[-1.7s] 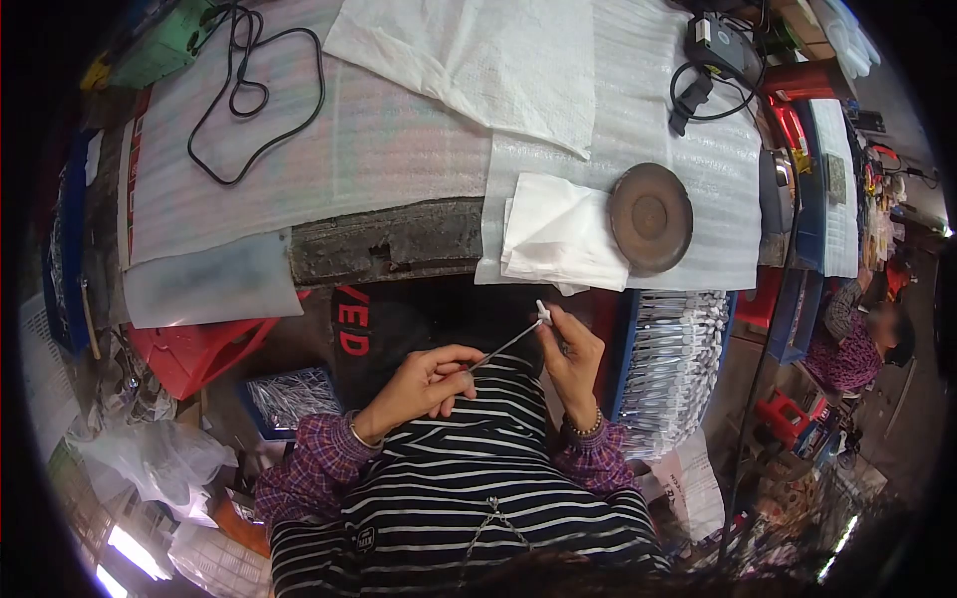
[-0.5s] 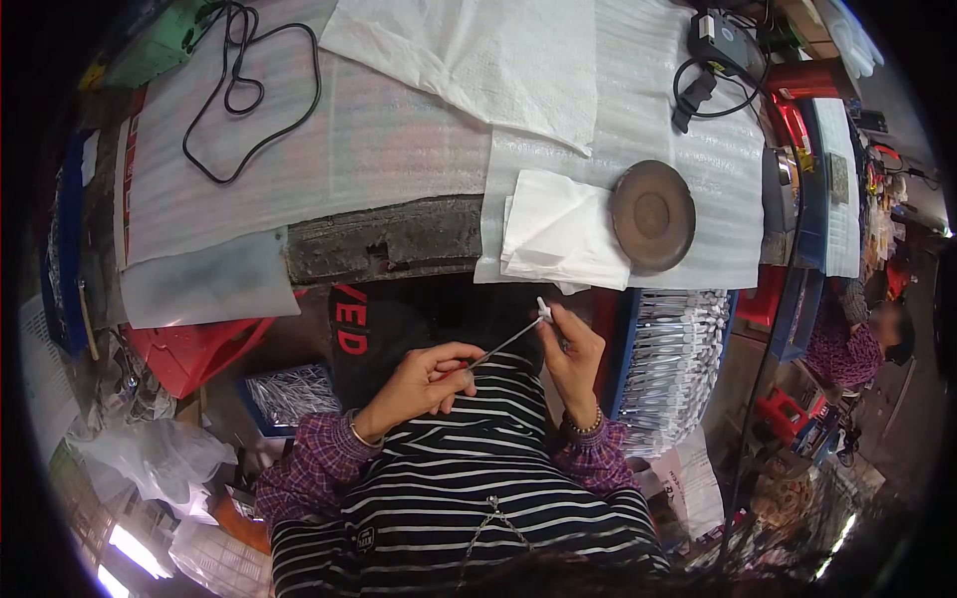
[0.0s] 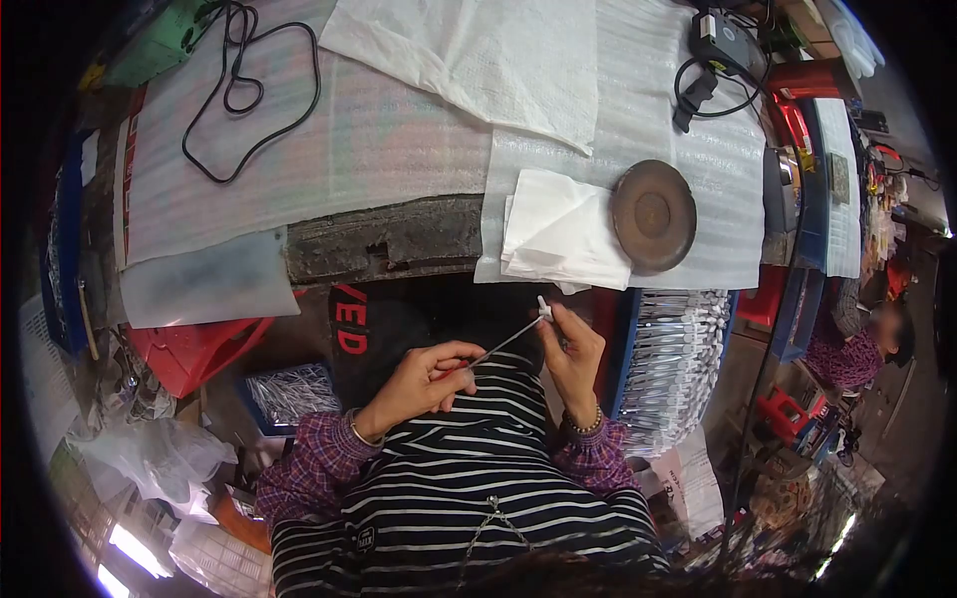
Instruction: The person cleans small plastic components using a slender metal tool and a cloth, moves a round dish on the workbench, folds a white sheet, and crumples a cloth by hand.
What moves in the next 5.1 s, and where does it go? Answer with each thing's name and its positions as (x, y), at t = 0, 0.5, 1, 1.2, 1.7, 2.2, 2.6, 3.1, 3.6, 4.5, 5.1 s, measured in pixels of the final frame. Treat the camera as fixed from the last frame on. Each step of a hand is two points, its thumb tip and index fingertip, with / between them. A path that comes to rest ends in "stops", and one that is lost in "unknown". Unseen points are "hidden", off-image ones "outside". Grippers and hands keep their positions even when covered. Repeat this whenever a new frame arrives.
red-handled screwdriver: (471, 365) (471, 365) (471, 364) (471, 364) (469, 369) (468, 371) (468, 372) (465, 376) (464, 367) (452, 335) (464, 332)
slim metal part with white plastic tip: (544, 309) (545, 308) (545, 307) (545, 307) (544, 307) (543, 307) (542, 307) (540, 310) (534, 315) (511, 313) (504, 314)

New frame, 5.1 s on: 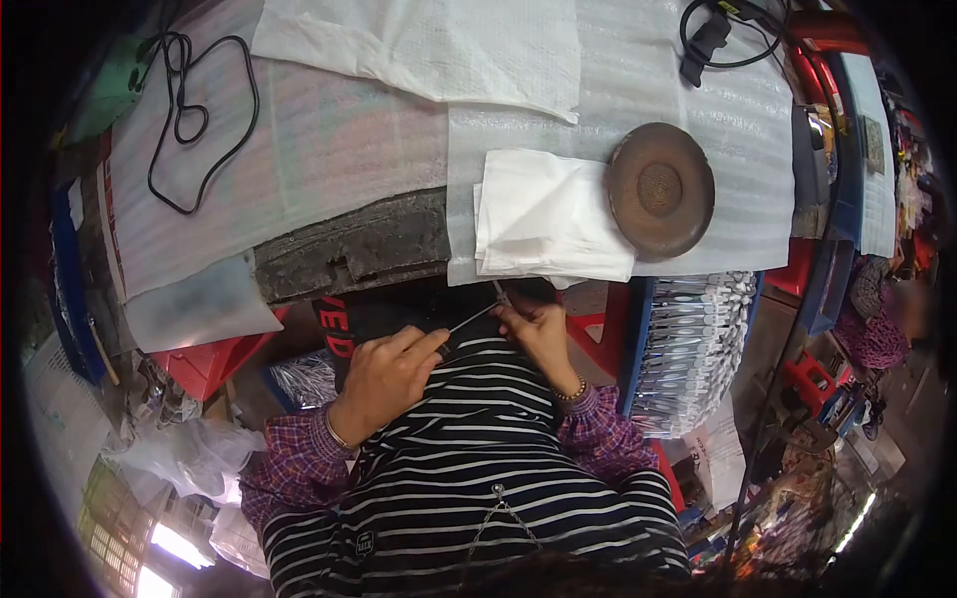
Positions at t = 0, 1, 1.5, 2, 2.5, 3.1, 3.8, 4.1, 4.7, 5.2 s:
slim metal part with white plastic tip: (504, 299) (499, 301) (496, 302) (497, 298) (496, 298) hidden hidden (494, 300) (483, 311) (489, 314)
left hand: (439, 358)/(446, 335) (439, 335)/(445, 320) (426, 347)/(434, 319) (422, 361)/(435, 330) (426, 362)/(440, 332) (438, 327)/(444, 329) (431, 341)/(434, 320) (428, 345)/(427, 328) (440, 355)/(435, 330) (456, 354)/(452, 328)
right hand: (499, 310)/(495, 309) (493, 306)/(494, 295) (491, 309)/(490, 301) (492, 310)/(488, 308) (491, 308)/(486, 303) (486, 304)/(485, 294) (488, 309)/(483, 296) (487, 306)/(486, 294) (473, 340)/(467, 321) (476, 341)/(473, 316)

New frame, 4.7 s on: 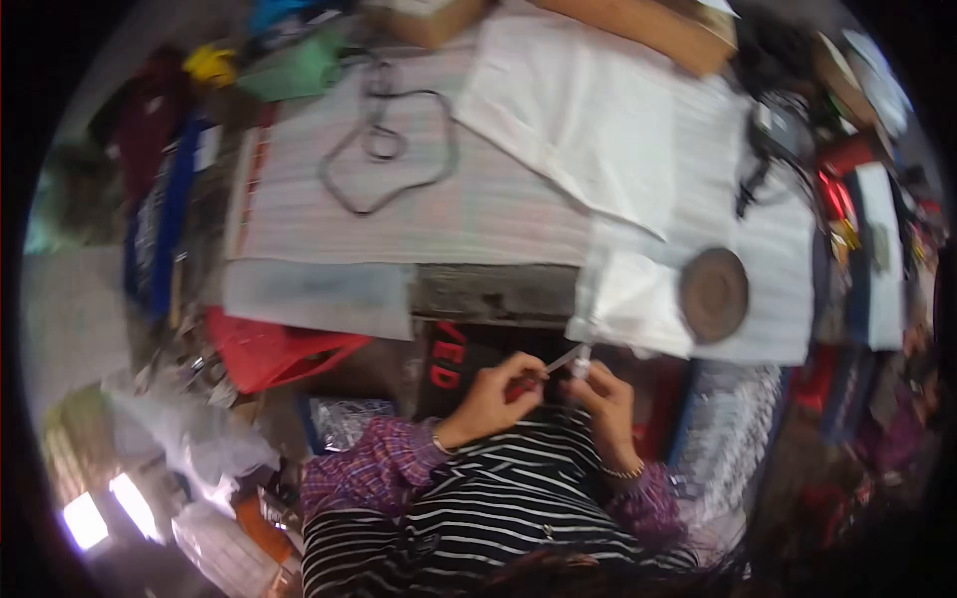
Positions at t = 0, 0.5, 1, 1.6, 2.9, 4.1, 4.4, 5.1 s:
red-handled screwdriver: (538, 375) (550, 379) (544, 372) (549, 369) outside (392, 27) stops
slim metal part with white plastic tip: (580, 366) (582, 371) (574, 375) (576, 379) (550, 382) hidden hidden hidden
left hand: (538, 396)/(541, 374) (548, 399)/(551, 377) (550, 398)/(550, 375) (557, 401)/(553, 377) (356, 2)/outside (267, 132)/(277, 102) (216, 162)/(209, 142) (187, 179)/(188, 167)
right hand: (568, 387)/(565, 373) (568, 390)/(569, 371) (558, 396)/(559, 375) (569, 392)/(560, 380) (549, 392)/(541, 384) (529, 380)/(527, 383) (529, 379)/(530, 375) (526, 390)/(525, 381)

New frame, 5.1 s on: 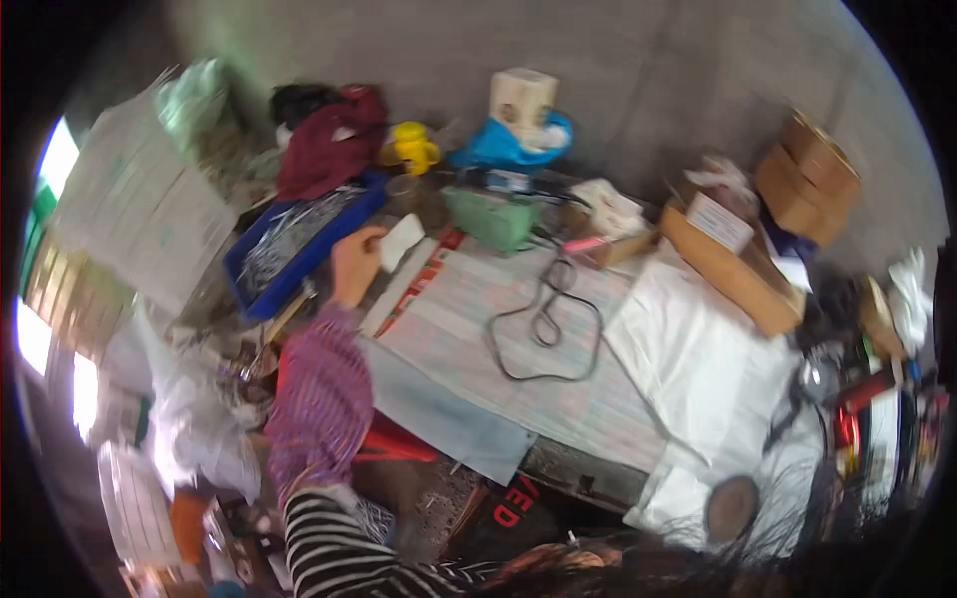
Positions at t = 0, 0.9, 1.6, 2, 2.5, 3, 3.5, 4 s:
slim metal part with white plastic tip: hidden (626, 563) (621, 558) (612, 566) (622, 564) (610, 566) (616, 562) (608, 550)
small folded white tissue: (401, 241) (612, 554) (592, 539) (607, 546) (612, 550) (605, 530) (607, 542) (552, 410)
left hand: (374, 245)/(381, 235) (603, 560)/(617, 529) (595, 545)/(602, 534) (606, 548)/(616, 542) (610, 550)/(619, 540) (607, 535)/(611, 525) (598, 540)/(610, 527) (546, 414)/(552, 396)
right hand: (570, 550)/(568, 545) (620, 572)/(612, 561) (615, 567)/(613, 549) (608, 575)/(602, 564) (627, 565)/(611, 555) (623, 561)/(594, 556) (627, 562)/(601, 557) (612, 554)/(595, 549)

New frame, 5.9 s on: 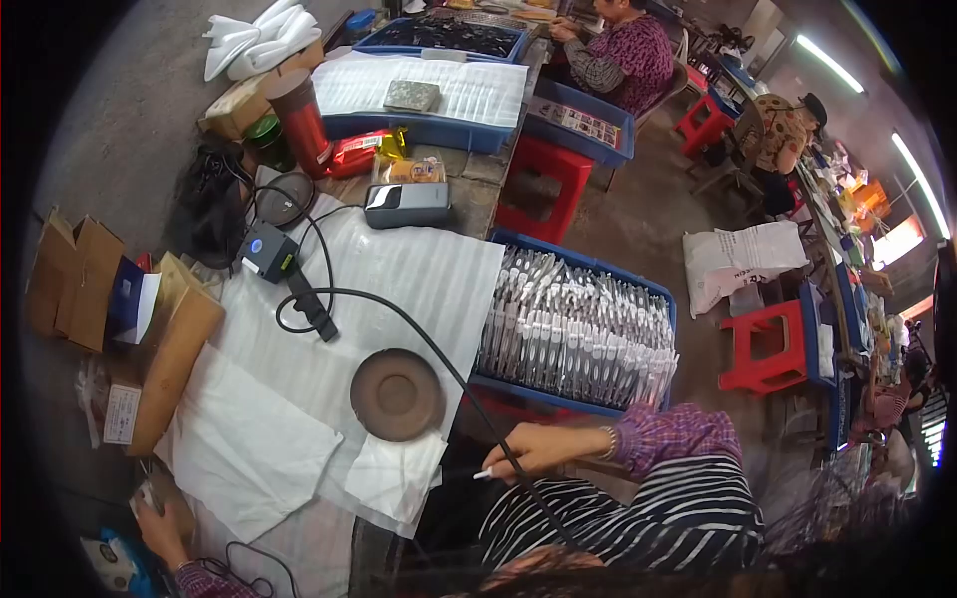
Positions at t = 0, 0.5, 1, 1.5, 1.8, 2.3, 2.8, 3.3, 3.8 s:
red-handled screwdriver: (186, 576) (186, 576) (186, 576) (152, 570) (133, 566) (132, 547) (133, 564) (133, 538) hidden
slim metal part with white plastic tip: (487, 472) (555, 311) hidden hidden hidden hidden hidden (534, 327) (554, 322)
left hand: (156, 491)/(149, 489) (219, 323)/(209, 318) (171, 523)/(143, 509) (148, 520)/(137, 508) (154, 533)/(151, 520) (168, 532)/(163, 527) (164, 535)/(162, 525) (194, 522)/(185, 501) (168, 541)/(155, 523)
right hand: (492, 476)/(487, 475) (555, 320)/(544, 315) (535, 328)/(530, 333) (531, 343)/(520, 345) (527, 349)/(518, 350) (517, 360)/(513, 360) (514, 366)/(510, 371) (543, 335)/(529, 332) (558, 329)/(546, 325)

